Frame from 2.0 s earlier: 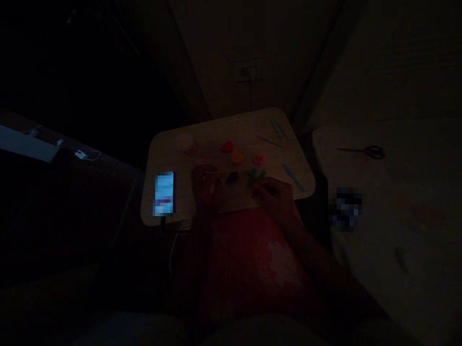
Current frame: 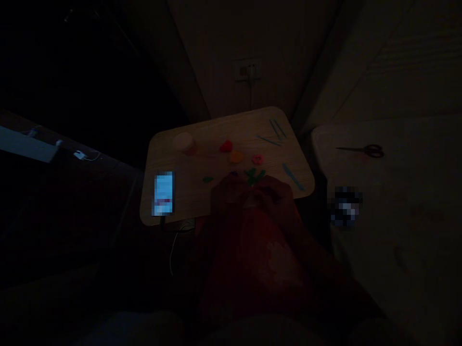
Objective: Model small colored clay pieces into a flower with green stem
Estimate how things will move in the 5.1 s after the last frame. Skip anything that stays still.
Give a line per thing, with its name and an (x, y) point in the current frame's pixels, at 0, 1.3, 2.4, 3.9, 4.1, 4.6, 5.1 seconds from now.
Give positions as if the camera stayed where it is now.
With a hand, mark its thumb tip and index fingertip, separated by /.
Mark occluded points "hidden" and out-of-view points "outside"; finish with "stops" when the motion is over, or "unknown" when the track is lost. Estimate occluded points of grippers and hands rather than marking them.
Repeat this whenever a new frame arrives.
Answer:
left hand: (252, 193)/(253, 192) (250, 190)/(249, 188) (254, 192)/(254, 190) (252, 194)/(258, 190) (254, 195)/(258, 188) (233, 181)/(225, 168) (245, 181)/(241, 173)
right hand: (253, 191)/(253, 193) (254, 190)/(256, 187) (250, 190)/(251, 195) (249, 194)/(251, 192) (250, 193)/(253, 192) (256, 183)/(258, 184) (255, 186)/(255, 183)

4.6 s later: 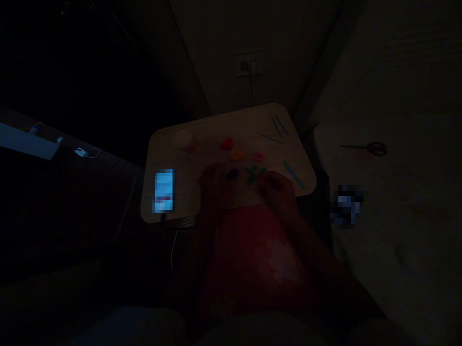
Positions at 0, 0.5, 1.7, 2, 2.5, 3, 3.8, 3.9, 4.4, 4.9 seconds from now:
green clay stem with leaves: (255, 174) (255, 174) (255, 174) (255, 174) (256, 175) (261, 165) (250, 168) (247, 169) (244, 170) (243, 173)
dark purple clay flower: (232, 174) (236, 176) (245, 181) (244, 182) (234, 180) hidden hidden hidden hidden (236, 185)
left hand: (233, 179)/(225, 165) (245, 178)/(241, 170) (253, 188)/(249, 177) (252, 189)/(249, 178) (244, 180)/(243, 177) (240, 180)/(241, 177) (250, 180)/(247, 186) (248, 179)/(245, 186) (251, 180)/(246, 186) (251, 182)/(247, 186)
right hand: (257, 181)/(259, 182) (256, 184)/(256, 181) (259, 185)/(253, 184) (256, 186)/(252, 182) (264, 179)/(268, 176) (266, 174)/(267, 177) (257, 181)/(259, 180) (257, 182)/(257, 179) (255, 183)/(255, 179) (254, 186)/(252, 186)

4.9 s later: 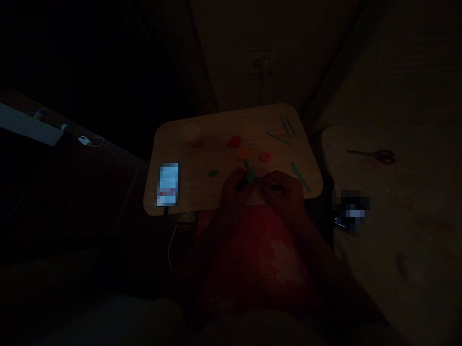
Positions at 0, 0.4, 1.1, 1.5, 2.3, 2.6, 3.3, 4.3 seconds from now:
green clay stem with leaves: (250, 172) (250, 173) (247, 168) (249, 165) (221, 158) (218, 159) (226, 158) (251, 147)
dark purple clay flower: (242, 184) (242, 184) (256, 179) (259, 176) (230, 166) (227, 169) (237, 166) (258, 158)
left hand: (257, 181)/(252, 185) (256, 183)/(253, 187) (252, 184)/(252, 171) (215, 157)/(235, 172) (207, 152)/(209, 157) (205, 151)/(207, 155) (214, 152)/(215, 161) (226, 166)/(225, 176)
right hand: (260, 185)/(258, 186) (260, 187)/(258, 191) (265, 174)/(261, 171) (265, 168)/(260, 166) (245, 170)/(246, 164) (234, 172)/(235, 170) (245, 163)/(241, 161) (267, 146)/(267, 146)

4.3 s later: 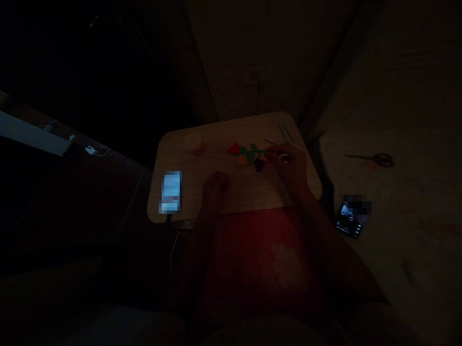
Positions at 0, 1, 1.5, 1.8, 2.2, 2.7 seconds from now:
green clay stem with leaves: (251, 154) (268, 129) (251, 145) (237, 150) (213, 155) (215, 165)
dark purple clay flower: (258, 164) (275, 144) (261, 158) (252, 157) (215, 165) (207, 172)
left hand: (227, 173)/(226, 183) (235, 178)/(233, 185) (236, 179)/(236, 177) (244, 170)/(237, 158) (221, 171)/(217, 165) (211, 175)/(207, 168)
right hand: (267, 153)/(266, 153) (286, 126)/(288, 127) (270, 143)/(269, 143) (255, 148)/(254, 147) (225, 155)/(225, 157) (224, 167)/(227, 167)

